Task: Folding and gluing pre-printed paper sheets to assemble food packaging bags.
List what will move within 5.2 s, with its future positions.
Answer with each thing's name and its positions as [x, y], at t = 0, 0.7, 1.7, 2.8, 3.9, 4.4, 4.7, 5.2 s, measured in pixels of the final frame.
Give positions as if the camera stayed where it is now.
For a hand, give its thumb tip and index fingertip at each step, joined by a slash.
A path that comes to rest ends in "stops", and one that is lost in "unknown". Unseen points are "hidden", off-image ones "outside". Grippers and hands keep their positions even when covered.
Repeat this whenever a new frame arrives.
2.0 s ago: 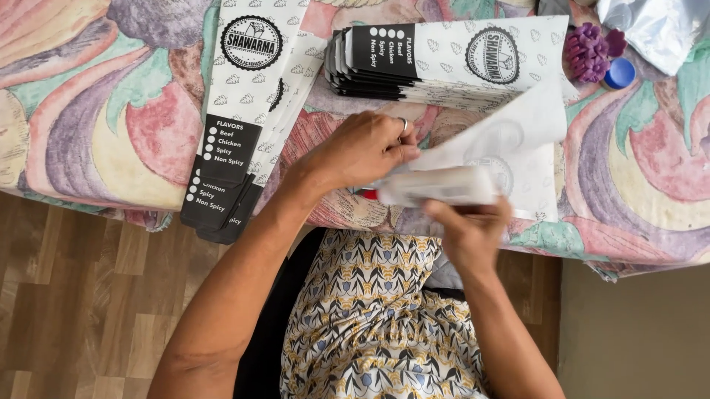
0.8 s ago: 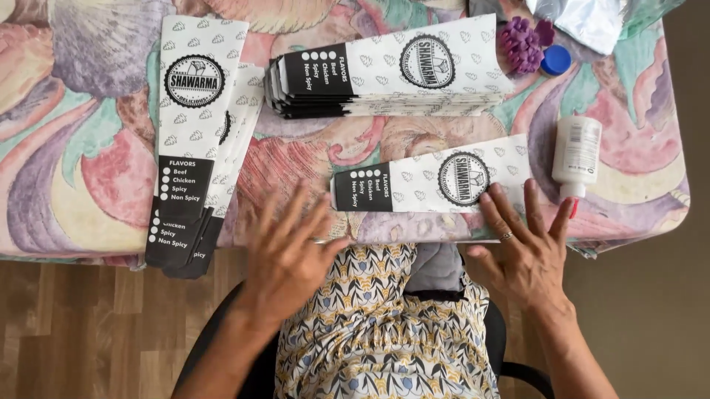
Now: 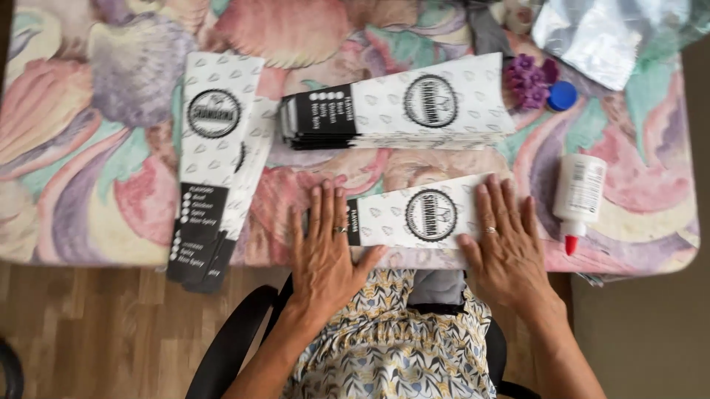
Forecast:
white glue bottle with red tip: [579, 196] [579, 196] [572, 203] [577, 248] [498, 241] [390, 232] [539, 217] [579, 203]
printed shawarma paper bag: [405, 216] [415, 272] [213, 189] stops
printed shawarma paper bag: [402, 104] [402, 104] [416, 211] [422, 208] [425, 203] [421, 197] [417, 207] [415, 212]
left hand: [386, 247]/[339, 190] [401, 275]/[408, 249] [369, 240]/[372, 237] [371, 205]/[370, 195] [377, 197]/[363, 201] [376, 193]/[365, 205] [375, 202]/[363, 216] [377, 261]/[389, 233]
right hand: [456, 238]/[479, 185] [469, 151]/[467, 125] [564, 207]/[572, 187] [568, 256]/[603, 259] [491, 254]/[517, 245] [384, 248]/[406, 226] [536, 220]/[577, 191] [472, 243]/[478, 213]

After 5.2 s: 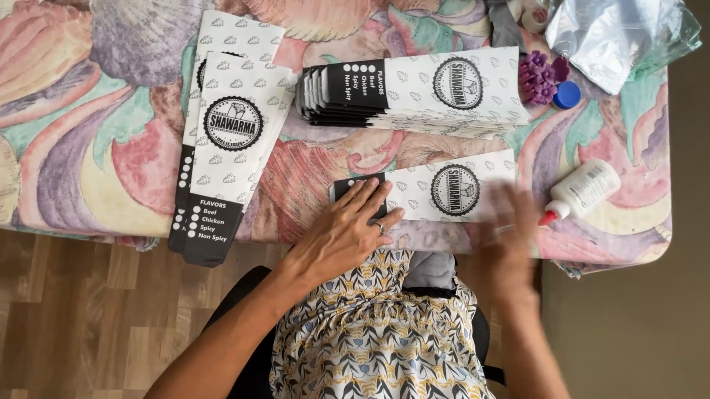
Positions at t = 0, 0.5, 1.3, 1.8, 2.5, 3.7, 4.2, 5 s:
white glue bottle with red tip: [582, 190] [582, 190] [582, 190] [589, 192] [574, 239] [559, 234] [501, 229] [423, 220]
printed shawarma paper bag: [427, 192] [425, 190] [225, 144] [222, 159] stops
printed shawarma paper bag: [427, 84] [427, 84] [444, 124] [429, 194] [430, 193] [433, 190] [439, 187] [431, 179]
left hand: [387, 239]/[401, 211] [371, 251]/[323, 188] [186, 164]/[165, 156] [383, 230]/[388, 213] [385, 194]/[373, 206] [383, 183]/[375, 188] [386, 180]/[382, 179] [386, 175]/[375, 182]
right hand: [478, 225]/[488, 196] [474, 246]/[498, 201] [476, 154]/[460, 146] [565, 200]/[629, 185] [559, 253]/[584, 254] [542, 238]/[572, 246] [481, 235]/[524, 216] [418, 232]/[441, 215]

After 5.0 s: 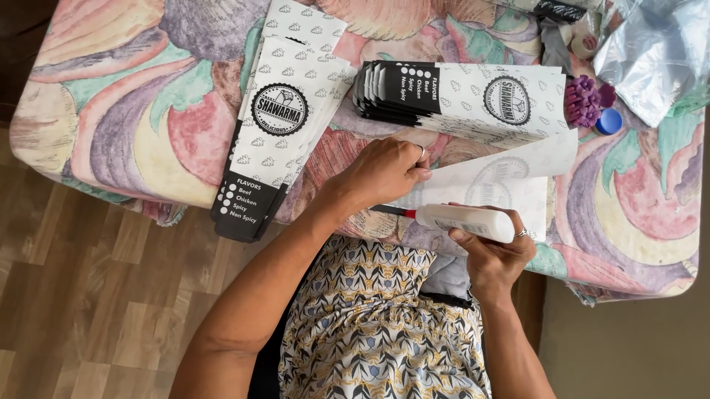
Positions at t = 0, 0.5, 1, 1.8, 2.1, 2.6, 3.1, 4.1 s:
white glue bottle with red tip: [464, 221] [528, 214] [639, 217] [639, 217] [639, 217] [639, 217] [630, 229] [581, 252]
printed shawarma paper bag: [472, 183] [464, 191] [464, 201] [461, 209] [396, 187] [284, 144] stops
printed shawarma paper bag: [479, 96] [479, 96] [479, 96] [479, 96] [479, 96] [465, 198] stops
left hand: [428, 174]/[415, 180] [426, 186]/[414, 195] [414, 237]/[430, 215] [434, 253]/[455, 223] [348, 195]/[343, 197] [385, 190]/[394, 182] [413, 206]/[422, 208] [424, 191]/[418, 192]
right hand: [450, 234]/[475, 220] [528, 222]/[541, 221] [553, 221]/[550, 210] [543, 205]/[555, 201] [506, 137]/[518, 107] [500, 235]/[495, 211] [619, 234]/[627, 225] [572, 260]/[601, 269]

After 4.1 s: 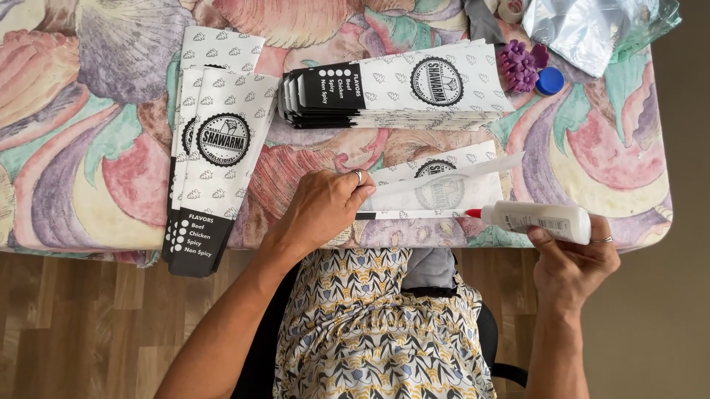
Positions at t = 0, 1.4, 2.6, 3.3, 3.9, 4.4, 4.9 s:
white glue bottle with red tip: [536, 221] [388, 208] [570, 171] [570, 171] [570, 171] [565, 172] [571, 204]
printed shawarma paper bag: [415, 186] [431, 176] [416, 190] [393, 224] [217, 164] [217, 170] [217, 170]
printed shawarma paper bag: [405, 84] [405, 84] [405, 84] [405, 84] [422, 145] [417, 190] [419, 191]
left hand: [370, 189]/[366, 191] [372, 176]/[366, 188] [337, 240]/[357, 212] [366, 248]/[375, 230] [237, 190]/[229, 176] [361, 227]/[370, 227] [371, 196]/[370, 191]
right hand: [532, 229]/[562, 233] [387, 222]/[405, 193] [481, 243]/[494, 200] [508, 191]/[507, 183] [450, 166]/[436, 160] [570, 168]/[631, 163] [574, 218]/[607, 197]

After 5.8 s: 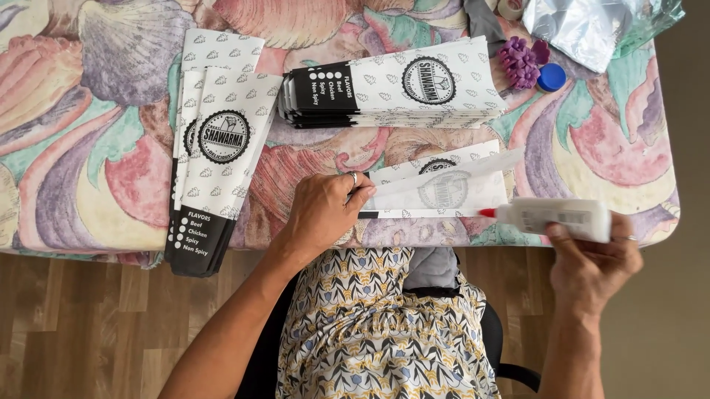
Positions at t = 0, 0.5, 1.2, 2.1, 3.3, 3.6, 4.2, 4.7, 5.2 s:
white glue bottle with red tip: [552, 218] [554, 218] [440, 214] [375, 212] [565, 186] stops
printed shawarma paper bag: [418, 186] [420, 184] [421, 180] [426, 180] [419, 189] [416, 190] [335, 184] [216, 159] [216, 159]
printed shawarma paper bag: [397, 83] [397, 83] [397, 83] [397, 83] [397, 83] [397, 83] [397, 83] [420, 169] [418, 190]
left hand: [372, 191]/[369, 189] [374, 187]/[371, 188] [365, 187]/[362, 195] [362, 189]/[362, 201] [359, 239]/[375, 216] [337, 237]/[327, 234] [271, 208]/[271, 212] [265, 184]/[271, 174] [379, 223]/[384, 213]
right hand: [551, 226]/[580, 222] [555, 225]/[579, 241] [434, 223]/[462, 206] [375, 226]/[397, 203] [489, 245]/[506, 203] [484, 244]/[504, 203] [488, 122]/[495, 106] [455, 191]/[442, 184] [566, 188]/[600, 170]

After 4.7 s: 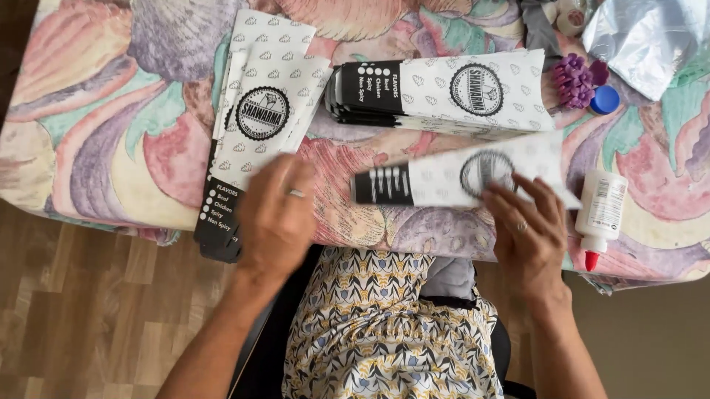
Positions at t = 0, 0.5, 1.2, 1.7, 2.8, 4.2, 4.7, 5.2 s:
white glue bottle with red tip: [600, 212] [599, 214] [558, 242] [573, 243] [527, 238] [532, 221] [626, 208] [628, 224]
printed shawarma paper bag: [460, 177] [449, 197] [454, 197] [455, 195] [461, 197] [458, 197] stops
left hand: [303, 174]/[311, 165] [407, 226]/[415, 216] [413, 192]/[397, 205] [412, 192]/[397, 205] [417, 191]/[408, 191] [420, 202]/[390, 212] [411, 241]/[427, 220] [412, 244]/[417, 230]
right hand: [494, 204]/[482, 195] [603, 214]/[638, 199] [547, 250]/[581, 238] [565, 254]/[593, 246] [520, 247]/[545, 238] [542, 225]/[553, 219] [631, 203]/[661, 186] [486, 232]/[476, 225]

